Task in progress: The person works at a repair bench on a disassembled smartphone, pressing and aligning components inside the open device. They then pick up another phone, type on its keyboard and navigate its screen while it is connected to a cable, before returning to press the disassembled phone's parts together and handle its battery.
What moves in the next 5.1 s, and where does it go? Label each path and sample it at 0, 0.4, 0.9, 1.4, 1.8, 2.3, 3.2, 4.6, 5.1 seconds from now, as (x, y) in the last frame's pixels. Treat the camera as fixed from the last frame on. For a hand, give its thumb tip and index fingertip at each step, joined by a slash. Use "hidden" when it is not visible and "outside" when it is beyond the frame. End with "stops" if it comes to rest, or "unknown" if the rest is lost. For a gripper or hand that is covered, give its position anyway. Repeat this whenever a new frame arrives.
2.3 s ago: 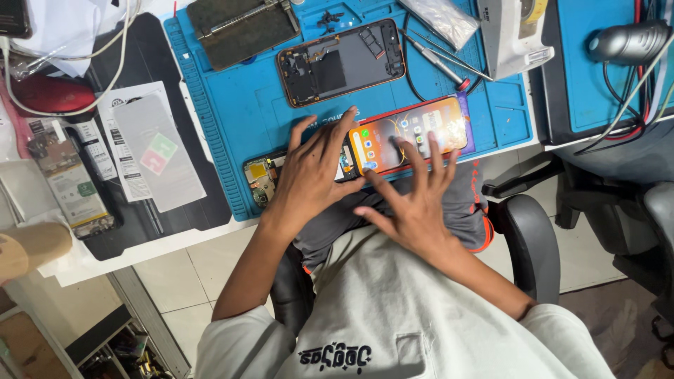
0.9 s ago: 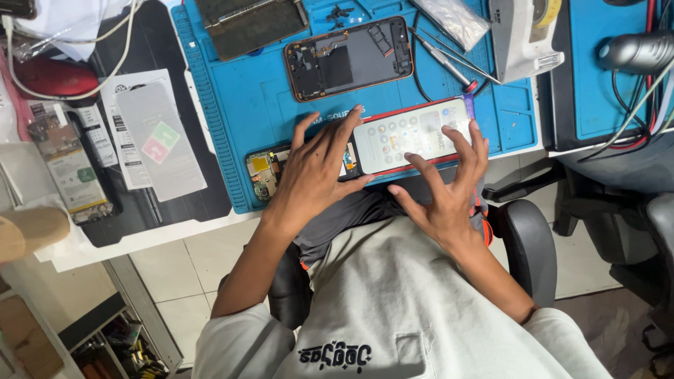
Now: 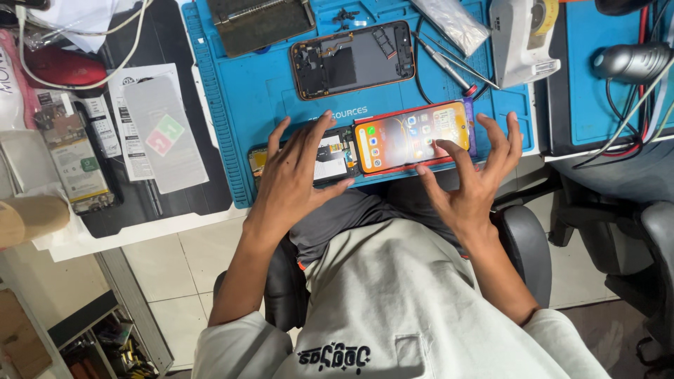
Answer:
left hand: (352, 183)/(326, 112) (315, 191)/(283, 122) (288, 197)/(270, 161) (290, 186)/(277, 162) (274, 157)/(272, 151) (271, 158)/(270, 151) (271, 154)/(270, 151) (263, 151)/(264, 144) (272, 173)/(267, 166)
right hand: (420, 163)/(440, 147) (415, 167)/(434, 147) (327, 213)/(323, 192) (323, 208)/(315, 184) (325, 190)/(313, 177) (330, 196)/(315, 183) (325, 195)/(315, 183) (324, 196)/(315, 184) (323, 199)/(315, 190)

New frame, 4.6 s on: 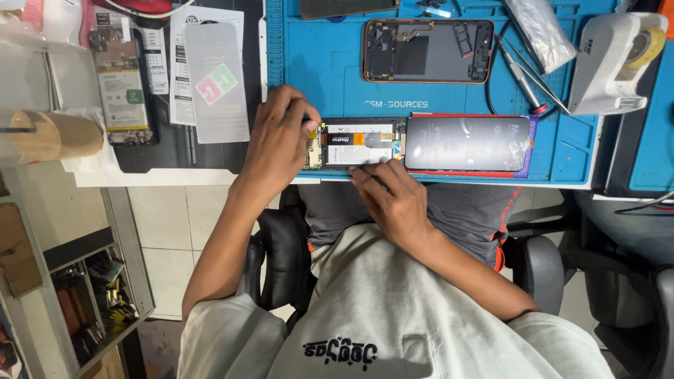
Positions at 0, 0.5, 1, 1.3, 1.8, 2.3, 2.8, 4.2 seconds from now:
left hand: (307, 124)/(311, 118) (313, 148)/(311, 140) (317, 137)/(314, 132) (317, 136)/(312, 131) (304, 139)/(312, 130) (302, 128)/(303, 112) (311, 134)/(306, 113) (323, 139)/(320, 123)
right hand: (358, 183)/(354, 169) (356, 187)/(353, 175) (359, 186)/(355, 173) (357, 189)/(354, 175) (412, 128)/(409, 120) (407, 137)/(402, 131) (407, 134)/(403, 135) (440, 165)/(438, 114)

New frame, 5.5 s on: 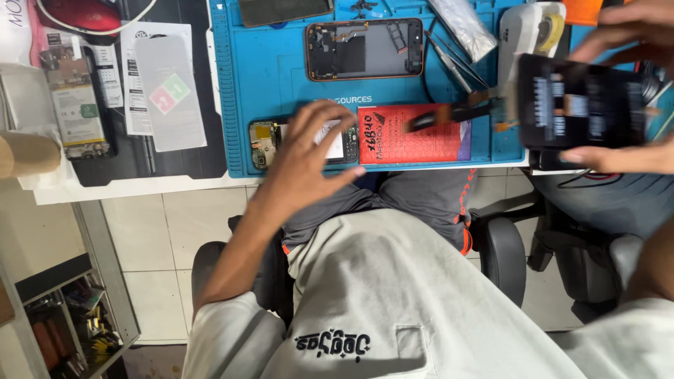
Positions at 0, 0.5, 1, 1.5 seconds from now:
smartphone display panel with flex cable: (582, 104) (487, 112) (421, 127) (423, 129)
left hand: (365, 176)/(356, 116) (378, 203)/(366, 159) (332, 187)/(311, 145) (293, 179)/(261, 101)
right hand: (576, 148)/(607, 29) (499, 155)/(482, 56) (415, 164)/(398, 81) (412, 163)/(405, 89)

